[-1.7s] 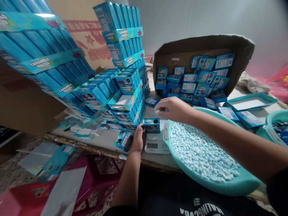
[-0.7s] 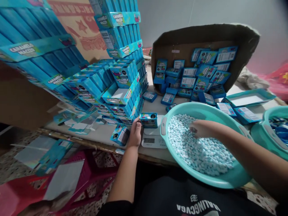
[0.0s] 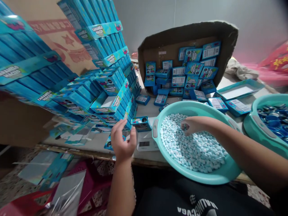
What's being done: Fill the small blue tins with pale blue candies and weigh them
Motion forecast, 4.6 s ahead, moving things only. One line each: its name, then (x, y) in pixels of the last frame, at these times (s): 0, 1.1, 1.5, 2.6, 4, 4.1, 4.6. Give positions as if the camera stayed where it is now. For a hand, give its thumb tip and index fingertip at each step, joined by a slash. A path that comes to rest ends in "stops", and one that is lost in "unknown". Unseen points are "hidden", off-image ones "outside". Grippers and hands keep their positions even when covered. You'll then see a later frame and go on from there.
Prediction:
small blue tin: (141, 124) (141, 124) (141, 122) (97, 84) (103, 89) stops
small blue tin: (109, 143) (109, 143) (109, 143) (109, 143) (143, 121) stops
left hand: (134, 128)/(128, 121) (142, 127)/(128, 117) (150, 121)/(134, 118) (110, 81)/(100, 80) (148, 125)/(135, 116) (144, 128)/(132, 121) (122, 143)/(114, 140)
right hand: (186, 134)/(183, 130) (185, 136)/(182, 130) (185, 137)/(182, 130) (186, 140)/(181, 132) (185, 140)/(181, 131) (187, 143)/(181, 131) (188, 141)/(185, 138)

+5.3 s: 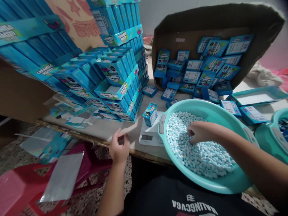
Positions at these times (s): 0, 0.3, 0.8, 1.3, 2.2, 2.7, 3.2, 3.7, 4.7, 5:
small blue tin: (150, 115) (150, 114) (181, 105) (167, 105) (154, 100) (152, 115) stops
left hand: (127, 134)/(122, 129) (151, 122)/(143, 112) (179, 113)/(195, 110) (169, 113)/(176, 103) (158, 108)/(153, 100) (137, 126)/(130, 117) (128, 132)/(113, 126) (127, 133)/(119, 127) (126, 134)/(122, 129) (125, 134)/(122, 131)
right hand: (193, 143)/(193, 139) (189, 135)/(187, 133) (193, 99)/(186, 107) (198, 95)/(183, 107) (184, 110)/(181, 117) (188, 143)/(181, 133) (186, 134)/(185, 134) (186, 122)/(185, 122) (148, 113)/(144, 110) (144, 114)/(141, 108)

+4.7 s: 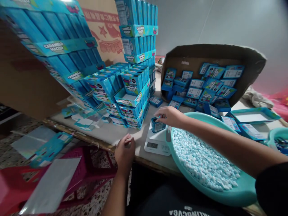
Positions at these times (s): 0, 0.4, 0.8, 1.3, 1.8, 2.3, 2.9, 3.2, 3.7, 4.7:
small blue tin: (158, 124) (158, 124) (158, 124) (158, 124) (158, 124) (158, 124) (127, 90) (120, 75) (131, 86) (130, 87)
left hand: (133, 139)/(129, 134) (133, 139)/(129, 136) (130, 139)/(127, 137) (130, 139)/(128, 135) (132, 138)/(129, 134) (146, 136)/(143, 128) (137, 88)/(130, 75) (125, 73)/(118, 71) (143, 83)/(133, 80) (174, 102)/(170, 102)
right hand: (157, 121)/(154, 118) (153, 121)/(151, 116) (158, 118)/(155, 118) (165, 129)/(163, 128) (187, 141)/(183, 137) (189, 136)/(189, 139) (191, 136)/(188, 135) (192, 137)/(189, 135) (191, 139)/(188, 134) (199, 164)/(188, 149)

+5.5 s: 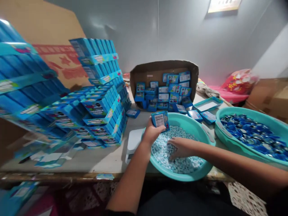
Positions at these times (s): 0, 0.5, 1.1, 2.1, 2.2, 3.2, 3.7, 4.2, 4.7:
small blue tin: (161, 121) (169, 130) (166, 132) (169, 133) (168, 133) (169, 128) (165, 127) (163, 127) (162, 122)
handful of pale blue candies: hidden (182, 128) (172, 124) (173, 117) (172, 117) hidden hidden hidden hidden
left hand: (164, 127)/(159, 118) (166, 136)/(167, 129) (169, 138)/(171, 129) (171, 138)/(172, 134) (171, 138)/(172, 134) (171, 135)/(172, 127) (169, 131)/(168, 124) (169, 131)/(169, 125) (166, 125)/(161, 116)
right hand: (170, 160)/(167, 146) (178, 136)/(179, 134) (166, 131)/(169, 128) (175, 104)/(175, 117) (175, 104)/(174, 118) (173, 110)/(174, 120) (172, 120)/(172, 126) (169, 119)/(165, 120) (168, 157)/(169, 142)

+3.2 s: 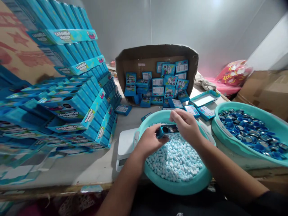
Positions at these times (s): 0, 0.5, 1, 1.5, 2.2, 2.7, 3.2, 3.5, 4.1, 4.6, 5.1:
small blue tin: (166, 130) (161, 128) (159, 128) (157, 123) (160, 126) (164, 129) (165, 135) stops
handful of pale blue candies: hidden hidden hidden hidden (165, 148) (173, 109) (170, 117) (172, 117) (172, 118) (169, 123) (167, 123)
left hand: (168, 139)/(169, 129) (165, 134)/(164, 125) (166, 135)/(165, 126) (162, 128)/(156, 116) (162, 131)/(160, 120) (165, 136)/(165, 125) (169, 141)/(170, 130) (169, 141)/(171, 130) (169, 141)/(171, 130) (169, 140)/(169, 126) (168, 140)/(169, 125)
right hand: (172, 111)/(172, 123) (169, 121)/(169, 128) (166, 121)/(161, 123) (165, 163)/(165, 143) (163, 156)/(165, 153) (169, 104)/(171, 109) (166, 107)/(168, 111) (169, 108)/(169, 111) (171, 107)/(173, 114) (171, 107)/(176, 119) (171, 106)/(175, 120)

